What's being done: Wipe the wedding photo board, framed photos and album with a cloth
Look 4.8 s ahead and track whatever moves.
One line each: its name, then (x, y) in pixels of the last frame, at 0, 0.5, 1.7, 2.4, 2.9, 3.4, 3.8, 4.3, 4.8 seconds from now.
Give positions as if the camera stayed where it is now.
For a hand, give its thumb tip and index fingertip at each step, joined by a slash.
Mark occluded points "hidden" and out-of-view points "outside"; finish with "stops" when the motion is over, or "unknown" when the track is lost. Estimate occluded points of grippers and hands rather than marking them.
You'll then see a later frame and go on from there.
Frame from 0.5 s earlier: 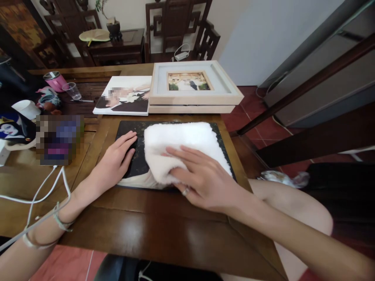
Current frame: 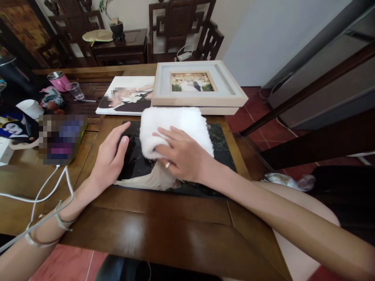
white fluffy cloth: (175, 133) (175, 149) (213, 132) (180, 128) (187, 164) (204, 131) (193, 167) (210, 137) (199, 162)
left hand: (129, 138)/(133, 124) (133, 140)/(136, 130) (138, 150)/(142, 139) stops
right hand: (161, 158)/(153, 153) (177, 175)/(165, 176) (203, 151)/(199, 154) (167, 147)/(164, 146) (174, 192)/(171, 193) (185, 148)/(182, 147) (181, 197)/(180, 199) (194, 158)/(187, 157) (193, 187)/(185, 192)

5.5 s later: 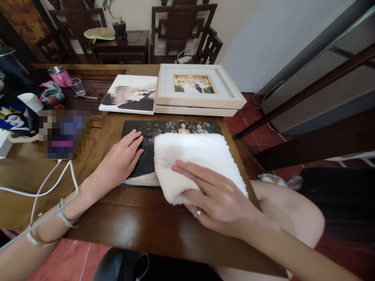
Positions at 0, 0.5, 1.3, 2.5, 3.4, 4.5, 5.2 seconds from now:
white fluffy cloth: (197, 165) (211, 134) (225, 158) (198, 158) (223, 170) (188, 164) hidden
dark wedding photo board with white back and stand: (179, 155) (179, 155) (179, 155) (179, 155) (179, 155) (179, 155) (216, 87)
left hand: (142, 150)/(147, 138) (142, 149)/(146, 138) (142, 148)/(146, 136) (143, 149)/(146, 136) (145, 148)/(145, 132) (109, 120)/(105, 112) (139, 140)/(145, 142)
right hand: (188, 194)/(182, 198) (197, 154)/(191, 157) (216, 184)/(208, 190) (198, 187)/(191, 190) (226, 199)/(217, 207) (167, 192)/(163, 189) (277, 152)/(277, 159)

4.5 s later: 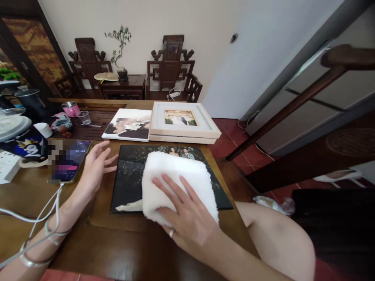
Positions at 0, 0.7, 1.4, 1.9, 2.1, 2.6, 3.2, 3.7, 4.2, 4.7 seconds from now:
white fluffy cloth: (179, 187) (254, 163) (198, 231) (227, 191) (236, 177) (210, 182) (205, 182) (203, 188) (193, 156) (208, 204)
dark wedding photo board with white back and stand: (167, 177) (187, 134) (184, 176) (178, 182) (174, 183) (163, 181) stops
left hand: (113, 149)/(111, 141) (137, 166)/(142, 167) (135, 164)/(138, 162) (133, 161)/(133, 159) (131, 160)/(132, 158) (131, 160)/(127, 161) (139, 174)/(137, 162) (138, 173)/(138, 159) (135, 171)/(135, 157) (136, 171)/(136, 156)
right hand: (161, 215)/(157, 211) (219, 179)/(220, 184) (222, 191)/(218, 174) unknown

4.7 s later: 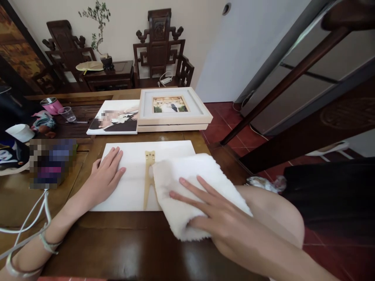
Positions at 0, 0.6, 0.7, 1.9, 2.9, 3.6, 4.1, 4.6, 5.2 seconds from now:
white fluffy cloth: (198, 194) (191, 171) (200, 195) (195, 166) (192, 165) (209, 212) (185, 148) (173, 188) (165, 193)
right hand: (217, 221)/(190, 228) (201, 197)/(175, 198) (210, 221)/(184, 227) (208, 189)/(184, 193) (206, 189)/(182, 192) (229, 248)/(211, 262) (178, 169)/(163, 165) (173, 215)/(160, 219) (149, 224)/(142, 222)

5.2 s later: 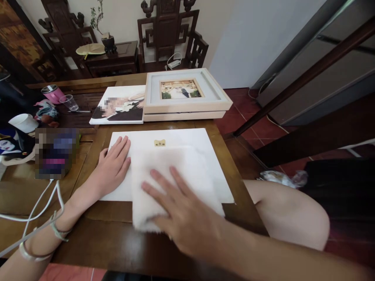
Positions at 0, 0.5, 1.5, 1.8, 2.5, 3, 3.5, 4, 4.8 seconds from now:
white fluffy cloth: (173, 187) (162, 142) (151, 146) (153, 203) (131, 134) (206, 139) (203, 160) (201, 147) (203, 130)
left hand: (129, 158)/(132, 142) (127, 158)/(131, 140) (109, 143)/(112, 126) (112, 143)/(121, 135) (128, 160)/(132, 154) (128, 161)/(130, 147) stops
right hand: (156, 220)/(148, 217) (155, 166)/(140, 160) (139, 169)/(126, 166) (154, 243)/(141, 242) (121, 146)/(116, 148) (204, 159)/(190, 160) (212, 185)/(196, 190) (210, 174)/(194, 179) (208, 151)/(197, 155)

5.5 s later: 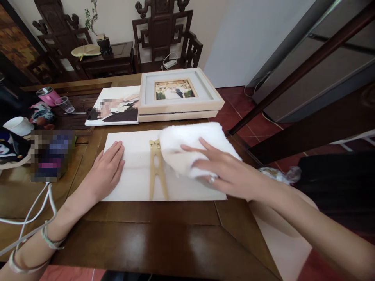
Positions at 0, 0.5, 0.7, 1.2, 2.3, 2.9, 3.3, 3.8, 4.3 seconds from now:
white fluffy cloth: (198, 149) (204, 181) (209, 198) (190, 138) (179, 182) (165, 139) (172, 200) (161, 141) (163, 195)
right hand: (203, 172)/(191, 178) (217, 215)/(198, 221) (232, 231)/(215, 244) (187, 161)/(173, 162) (181, 215)/(161, 215) (164, 161)/(147, 158) (166, 243)/(154, 240) (153, 166)/(140, 159) (155, 237)/(143, 230)

